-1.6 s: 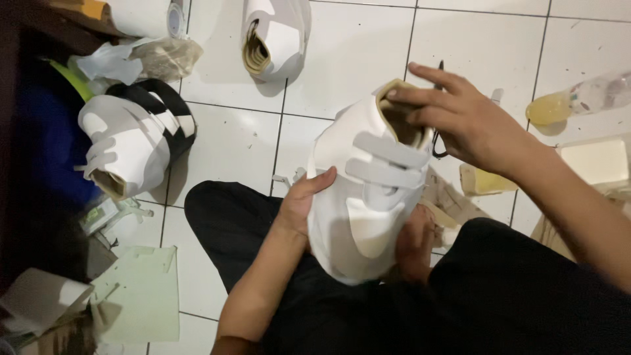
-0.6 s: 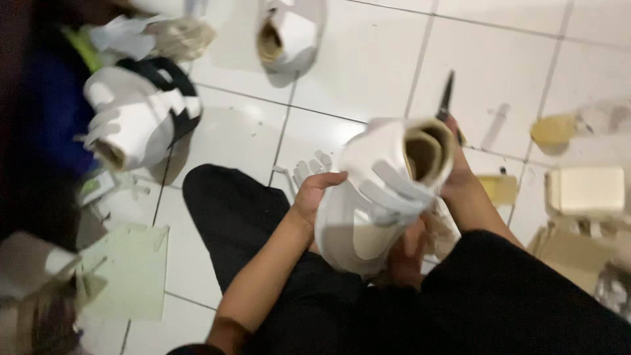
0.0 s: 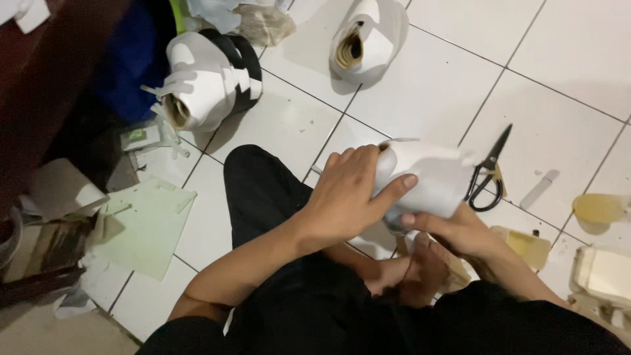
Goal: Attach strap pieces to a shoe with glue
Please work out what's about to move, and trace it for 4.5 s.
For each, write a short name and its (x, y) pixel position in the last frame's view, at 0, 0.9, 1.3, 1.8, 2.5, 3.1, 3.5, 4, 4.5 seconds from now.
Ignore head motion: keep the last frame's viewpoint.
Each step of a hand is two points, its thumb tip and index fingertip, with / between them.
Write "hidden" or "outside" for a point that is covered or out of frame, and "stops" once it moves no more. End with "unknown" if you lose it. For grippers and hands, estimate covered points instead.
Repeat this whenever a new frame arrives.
white shoe with grey straps: (424, 179) (274, 46) (295, 55) (292, 68) stops
grey strap piece: hidden (422, 190) (422, 190) (422, 190) (415, 189) (437, 180) (432, 181) (436, 181) (438, 182)
grey strap piece: hidden (436, 191) (436, 191) (436, 191) (441, 195) (574, 196) (549, 194) (550, 196) hidden
left hand: (413, 188)/(383, 174) (287, 86)/(284, 78) (291, 92)/(288, 75) (385, 211)/(390, 196) (420, 195)/(412, 190) (433, 175)/(433, 177) (426, 179)/(425, 180) stops
right hand: (407, 228)/(402, 196) (423, 207)/(405, 209) (433, 228)/(421, 228) (458, 209)/(463, 207) (425, 198)/(430, 197) (580, 197)/(588, 202) (550, 189)/(551, 196) (556, 197)/(560, 198) unknown

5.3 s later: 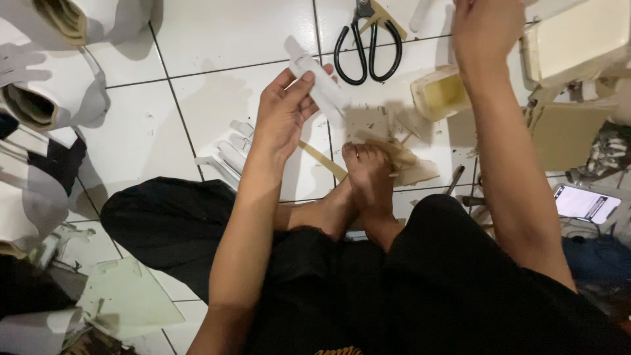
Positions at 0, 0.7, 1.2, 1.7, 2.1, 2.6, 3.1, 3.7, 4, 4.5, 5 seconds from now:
grey strap piece: (314, 79) (311, 61) (325, 97) (334, 102) (321, 102) (341, 109) (305, 99) (311, 93) (333, 76) (341, 61) (342, 75)
grey strap piece: (327, 87) (349, 59) (349, 96) (348, 126) (337, 127) (359, 115) (441, 54) (471, 13) (484, 9) (443, 29) (376, 71)
left hand: (314, 80)/(317, 69) (310, 53)/(316, 52) (313, 81)/(344, 78) (324, 73)/(364, 64) (299, 61)/(343, 44) (312, 53)/(375, 44) (304, 73)/(329, 81) (315, 81)/(288, 55) (344, 72)/(353, 60) (344, 81)/(345, 50) (349, 89)/(338, 51)
right hand: outside/(468, 11) (359, 74)/(357, 56) (349, 142)/(329, 117) (337, 121)/(338, 102) (327, 113)/(334, 109) (352, 90)/(363, 75) (477, 19)/(484, 9) (443, 32)/(481, 1) (434, 16)/outside (441, 23)/outside (376, 65)/(383, 53)

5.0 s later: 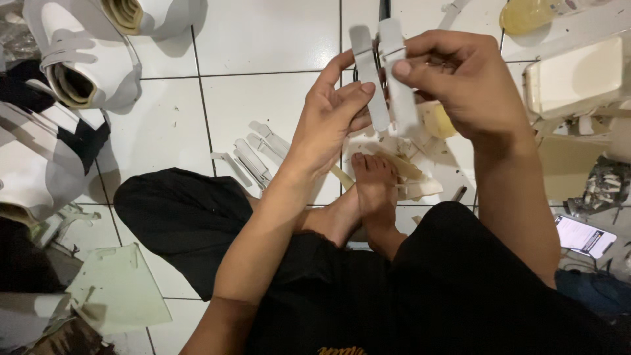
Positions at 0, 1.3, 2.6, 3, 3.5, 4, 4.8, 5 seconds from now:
grey strap piece: (369, 77) (379, 81) (326, 101) (327, 95) (312, 93) (309, 92) (278, 126) (242, 159)
grey strap piece: (398, 77) (391, 80) (469, 53) stops
grey strap piece: (451, 14) (451, 14) (451, 14) (451, 14) (426, 33) (354, 132) (329, 103) (308, 116)
left hand: (374, 90)/(366, 59) (377, 92)/(380, 63) (322, 96)/(315, 87) (330, 105)/(317, 91) (306, 82)/(309, 79) (313, 86)/(322, 60) (277, 111)/(285, 105) (251, 146)/(250, 147)
right hand: (399, 71)/(406, 63) (392, 74)/(401, 58) (474, 58)/(488, 45) (469, 18)/(473, 29) (439, 13)/(450, 11) (400, 74)/(412, 73) (341, 81)/(344, 83) (321, 98)/(325, 102)

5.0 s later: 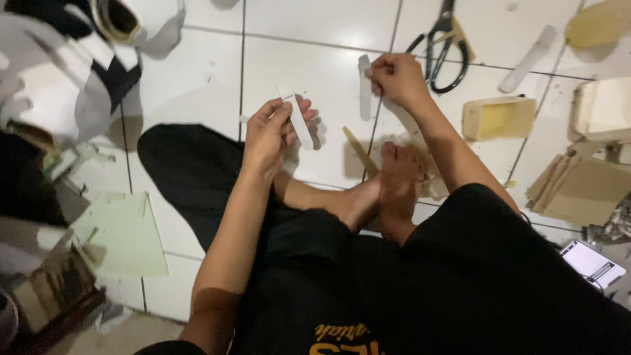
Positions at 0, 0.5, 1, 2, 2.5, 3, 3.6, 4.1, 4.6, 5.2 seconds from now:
grey strap piece: (296, 116) (333, 160) (343, 146) (339, 153) (336, 160) stops
grey strap piece: (365, 87) (328, 89) stops
grey strap piece: hidden (302, 114) (302, 114) (316, 118) (312, 113) (317, 124) (327, 113) (313, 95) (303, 98) (303, 98)
grey strap piece: hidden (295, 127) (295, 127) (283, 126) (273, 121) (273, 121) (273, 121) (273, 121) (273, 121) (288, 121)
left hand: (294, 110)/(292, 111) (345, 155)/(343, 151) (279, 139)/(242, 124) (309, 127)/(289, 122) (309, 128)/(291, 122) (306, 118)/(313, 121) (310, 100)/(315, 91) (328, 125)/(320, 107) (298, 124)/(284, 123) (290, 118)/(281, 122)
right hand: (369, 76)/(371, 81) (341, 169)/(347, 166) (358, 154)/(375, 147) (329, 122)/(337, 121) (323, 133)/(334, 124) (330, 121)/(336, 122) (347, 103)/(343, 95) (336, 87)/(334, 77) (325, 103)/(326, 104) (312, 124)/(315, 119)

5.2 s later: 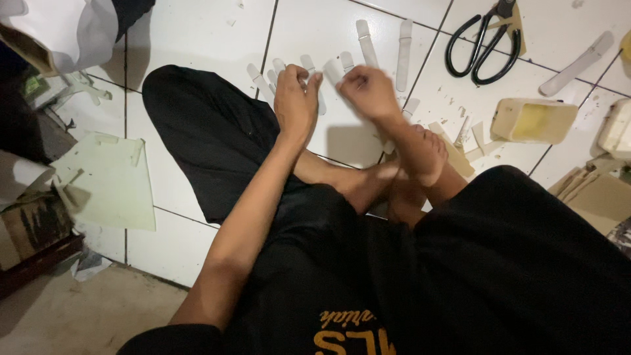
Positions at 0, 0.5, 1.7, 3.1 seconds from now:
grey strap piece: (337, 79) (377, 50) (367, 48) (367, 48)
grey strap piece: (313, 81) (313, 81) (319, 96) (427, 103)
left hand: (320, 81)/(308, 84) (376, 21)/(360, 22) (323, 89)/(308, 92) (409, 73)/(413, 84)
right hand: (342, 92)/(345, 88) (377, 67)/(385, 61) (445, 82)/(440, 86) (414, 99)/(411, 84)

